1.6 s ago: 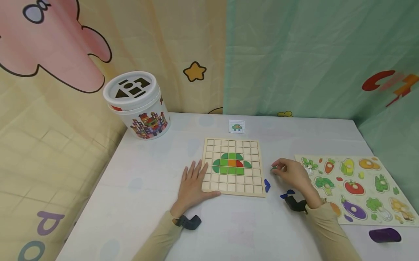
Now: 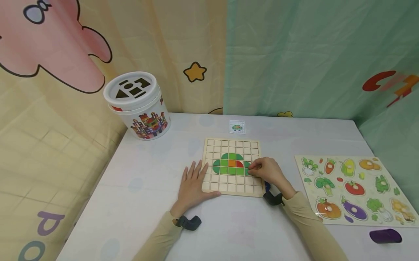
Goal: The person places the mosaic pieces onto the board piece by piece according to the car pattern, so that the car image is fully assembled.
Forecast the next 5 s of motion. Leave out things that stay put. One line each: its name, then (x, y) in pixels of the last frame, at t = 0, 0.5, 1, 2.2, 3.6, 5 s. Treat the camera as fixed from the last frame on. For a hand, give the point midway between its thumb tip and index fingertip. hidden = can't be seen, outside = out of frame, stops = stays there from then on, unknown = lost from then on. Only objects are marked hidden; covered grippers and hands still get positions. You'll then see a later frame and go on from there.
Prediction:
blue semicircle mosaic piece: (266, 183) (266, 183) (266, 183) (268, 180) (267, 173) (223, 176)
right hand: (249, 172) (248, 172) (265, 173) (268, 181) (266, 176) (222, 179)

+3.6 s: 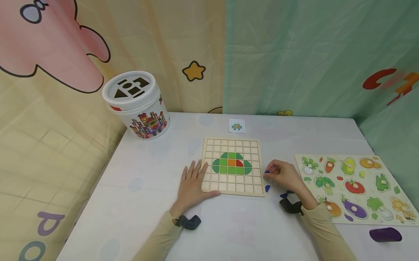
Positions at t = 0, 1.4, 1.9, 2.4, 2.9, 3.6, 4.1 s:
blue semicircle mosaic piece: (267, 172) (223, 175) stops
right hand: (266, 175) (222, 178) (222, 179) (222, 178) (222, 179) (256, 177) (267, 187)

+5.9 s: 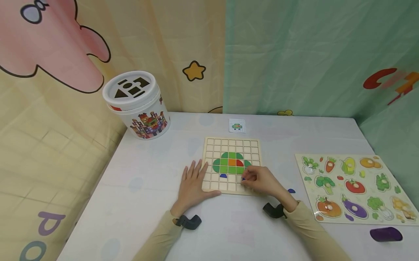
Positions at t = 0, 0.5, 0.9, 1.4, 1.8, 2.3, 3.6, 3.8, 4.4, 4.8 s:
blue semicircle mosaic piece: (244, 180) (227, 177) (223, 178) stops
blue semicircle mosaic piece: (291, 191) (291, 191) (291, 191) (291, 191) (291, 191) hidden (287, 189) (287, 189) (274, 178) (248, 178)
right hand: (242, 183) (226, 181) (221, 181) (221, 180) (223, 181) (255, 176) (288, 191) (288, 191) (274, 181) (248, 181)

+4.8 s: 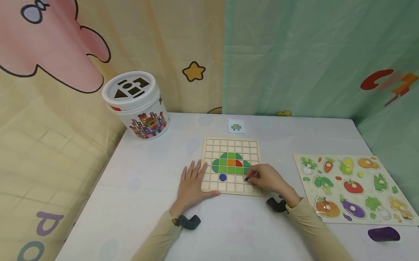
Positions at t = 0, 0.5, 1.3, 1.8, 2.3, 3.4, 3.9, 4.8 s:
blue semicircle mosaic piece: (247, 178) (239, 177) stops
blue semicircle mosaic piece: (283, 195) (283, 195) (283, 195) (283, 195) (281, 195) (275, 189) (248, 181) (238, 179)
right hand: (247, 181) (238, 179) (240, 178) (273, 182) (280, 195) (276, 192) (249, 184) (238, 181)

